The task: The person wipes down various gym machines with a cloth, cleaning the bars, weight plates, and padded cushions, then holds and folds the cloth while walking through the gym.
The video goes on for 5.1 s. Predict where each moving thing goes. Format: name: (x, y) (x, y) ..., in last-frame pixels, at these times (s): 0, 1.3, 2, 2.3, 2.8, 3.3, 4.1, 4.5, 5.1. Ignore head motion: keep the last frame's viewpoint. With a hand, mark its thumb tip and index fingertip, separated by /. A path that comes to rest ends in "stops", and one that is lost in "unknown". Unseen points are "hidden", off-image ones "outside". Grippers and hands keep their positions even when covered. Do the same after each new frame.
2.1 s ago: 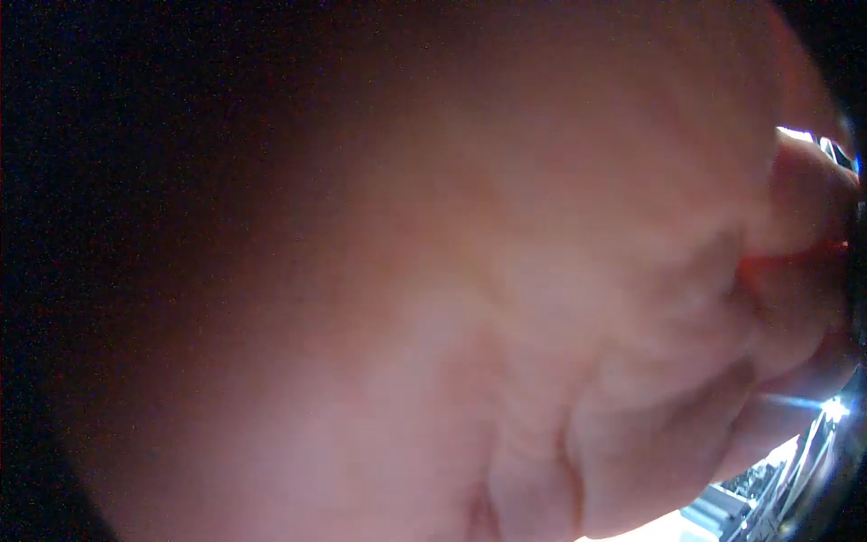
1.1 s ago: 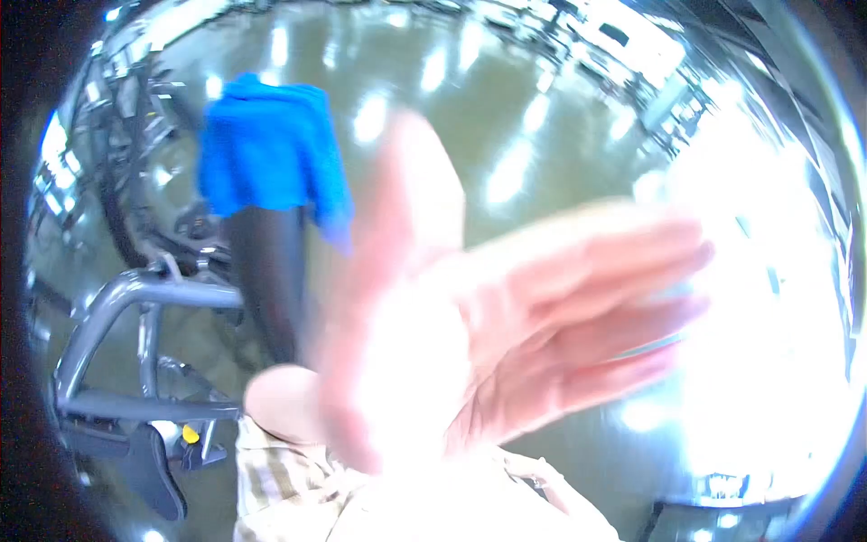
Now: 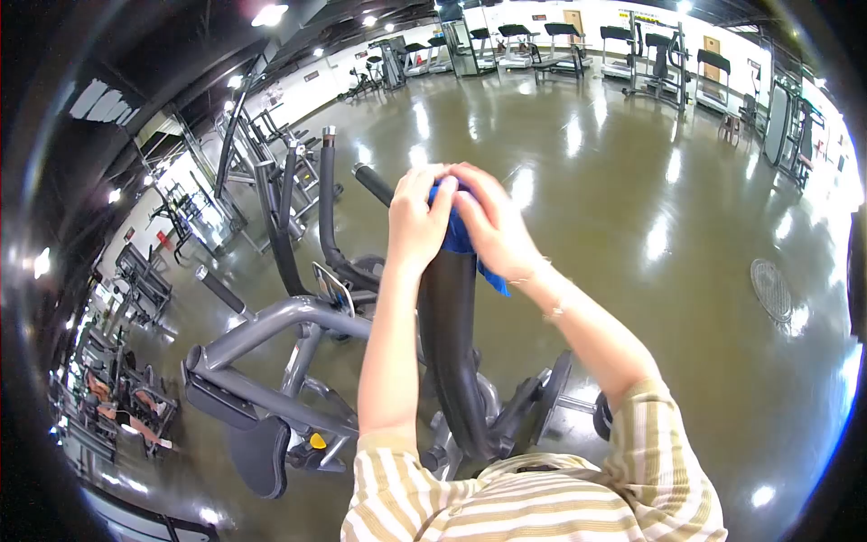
blue cleaning cloth: (461, 230) (442, 213) (454, 267) (451, 258) (420, 336) (435, 377) (469, 400) (474, 397) (485, 398)
left hand: (438, 186)/(434, 172) (443, 222)/(416, 196) (461, 259)/(426, 237) (476, 245)/(429, 229) (485, 269)/(427, 260) (470, 321)/(430, 312) (484, 407)/(462, 398) (490, 409)/(470, 405) (499, 390)/(490, 398)
right hand: (463, 208)/(462, 182) (452, 225)/(444, 199) (487, 256)/(506, 224) (481, 226)/(492, 202) (489, 248)/(466, 247) (476, 308)/(466, 301) (479, 397)/(482, 370) (486, 404)/(495, 378) (504, 400)/(505, 379)

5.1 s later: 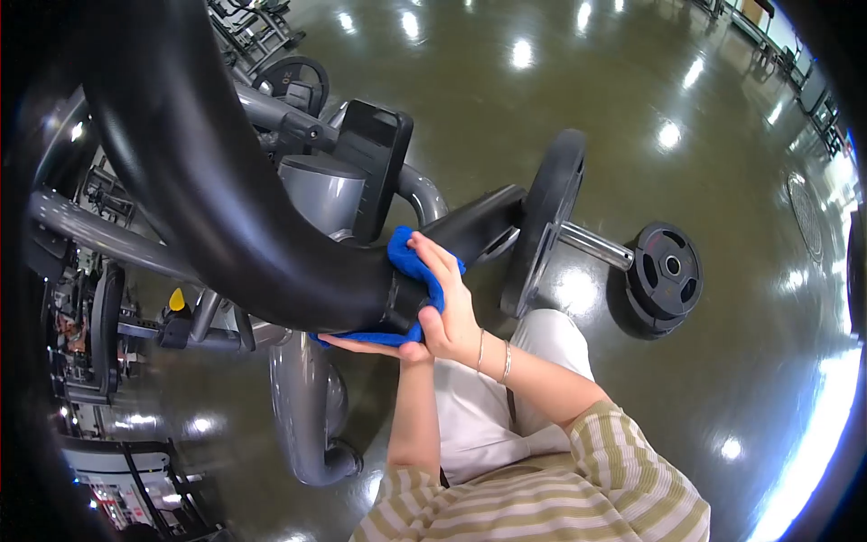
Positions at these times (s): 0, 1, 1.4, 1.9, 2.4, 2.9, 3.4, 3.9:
blue cleaning cloth: (420, 285) (422, 236) (437, 224) (457, 219) (568, 245) (567, 203) (576, 179) (577, 172)
left hand: (409, 275)/(362, 302) (467, 264)/(448, 236) (473, 251)/(437, 230) (465, 240)/(449, 233) (520, 234)/(508, 239) (559, 248)/(530, 207) (561, 258)/(520, 236) (558, 285)/(517, 263)
right hand: (413, 307)/(416, 246) (450, 213)/(454, 214) (446, 217)/(440, 203) (459, 209)/(459, 206) (625, 198)/(618, 176) (546, 213)/(583, 168) (542, 184)/(553, 155) (564, 145)/(562, 139)

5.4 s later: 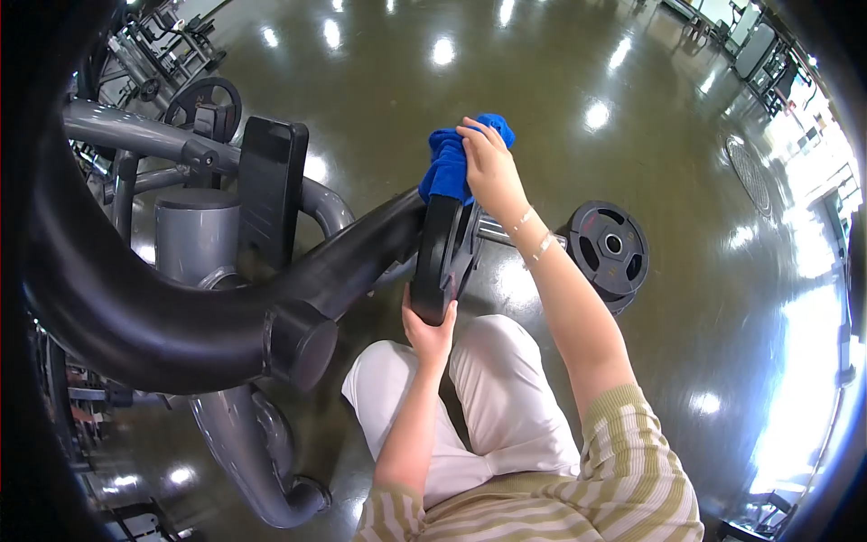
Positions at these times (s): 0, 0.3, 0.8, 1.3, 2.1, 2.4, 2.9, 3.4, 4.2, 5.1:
blue cleaning cloth: (458, 163) (534, 197) (506, 224) (561, 229) outside hidden hidden hidden hidden hidden
left hand: (453, 305)/(409, 289) (454, 302)/(401, 289) (524, 310)/(527, 294) (557, 323)/(558, 316) unknown
right hand: (469, 146)/(461, 131) (563, 161)/(552, 146) (507, 239)/(521, 216) (567, 217)/(570, 221) outside unknown

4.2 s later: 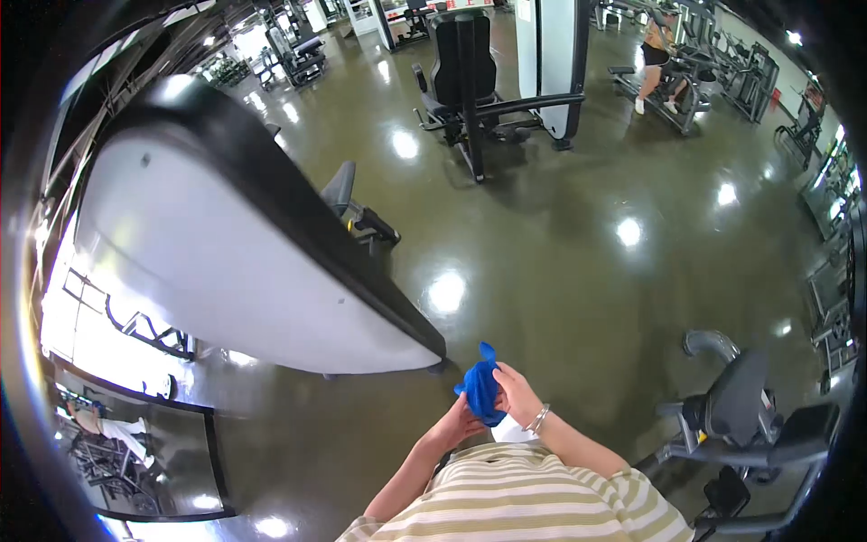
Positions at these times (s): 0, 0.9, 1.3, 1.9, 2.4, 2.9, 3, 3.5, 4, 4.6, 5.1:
blue cleaning cloth: (481, 388) (472, 174) (434, 147) (425, 30) (449, 12) (449, 14) (451, 19) (455, 19) (473, 22) (464, 30) (457, 62)
left hand: (461, 391)/(489, 398) (458, 181)/(454, 178) (417, 151)/(414, 152) (411, 37)/(409, 34) (449, 14)/(456, 12) (450, 13)/(461, 11) (459, 9)/(471, 10) (465, 10)/(477, 10) (481, 13)/(493, 15) (465, 35)/(476, 32) (457, 63)/(467, 66)
right hand: (494, 370)/(485, 365) (498, 171)/(498, 173) (450, 134)/(450, 136) (440, 32)/(443, 26) (437, 14)/(451, 6) (444, 13)/(457, 6) (454, 10)/(467, 6) (456, 11)/(469, 7) (472, 12)/(481, 13) (447, 29)/(465, 26) (445, 61)/(459, 62)

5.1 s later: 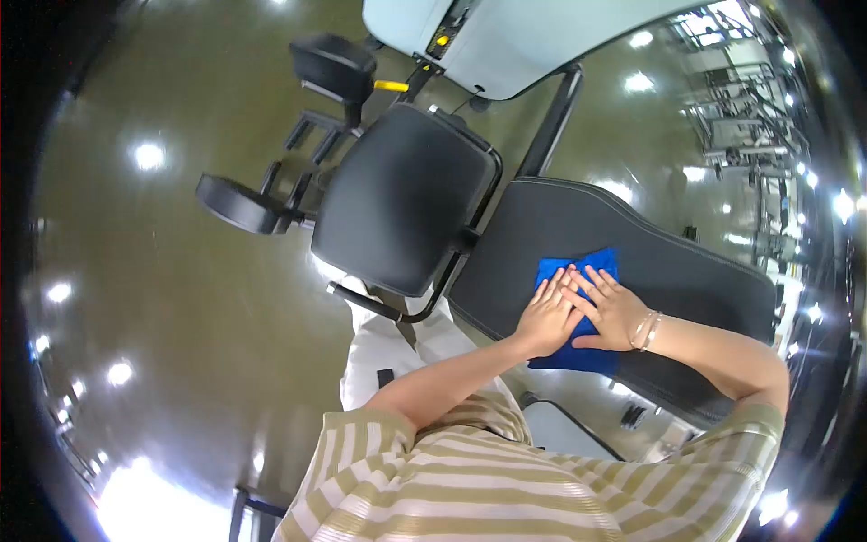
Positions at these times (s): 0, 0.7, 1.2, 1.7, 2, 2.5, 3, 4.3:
blue cleaning cloth: (577, 309) (482, 300) (356, 227) (328, 171) (354, 233) (397, 103) (430, 161) (312, 223)
left hand: (579, 311)/(571, 275) (471, 290)/(469, 275) (367, 249)/(345, 230) (327, 198)/(307, 180) (360, 258)/(341, 234) (396, 112)/(394, 89) (422, 169)/(430, 144) (314, 240)/(293, 232)
right hand: (574, 346)/(565, 290) (481, 296)/(469, 273) (374, 248)/(358, 226) (333, 195)/(319, 172) (365, 256)/(356, 232) (398, 116)/(406, 97) (424, 176)/(440, 160) (327, 237)/(315, 212)

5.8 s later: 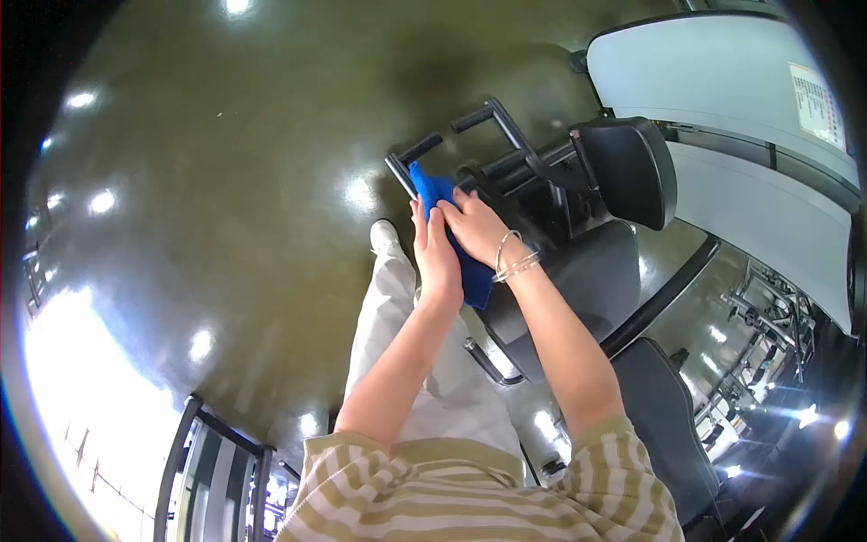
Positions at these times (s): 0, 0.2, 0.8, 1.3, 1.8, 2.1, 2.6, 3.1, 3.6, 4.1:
blue cleaning cloth: (447, 224) (437, 228) (485, 304) (443, 233) (459, 254) (487, 282) (485, 306) (459, 271) (683, 169) (631, 125)
left hand: (432, 211)/(419, 201) (430, 234)/(403, 219) (497, 335)/(463, 305) (449, 244)/(442, 229) (462, 263)/(422, 239) (505, 300)/(496, 266) (513, 277)/(499, 267) (473, 237)/(462, 226) (660, 163)/(648, 124) (604, 91)/(615, 110)
right hand: (439, 212)/(444, 198) (445, 222)/(449, 213) (501, 302)/(509, 272) (454, 223)/(463, 218) (480, 271)/(485, 254) (515, 300)/(506, 286) (474, 280)/(462, 267) (458, 236)/(453, 230) (688, 169)/(709, 165) (626, 100)/(624, 116)

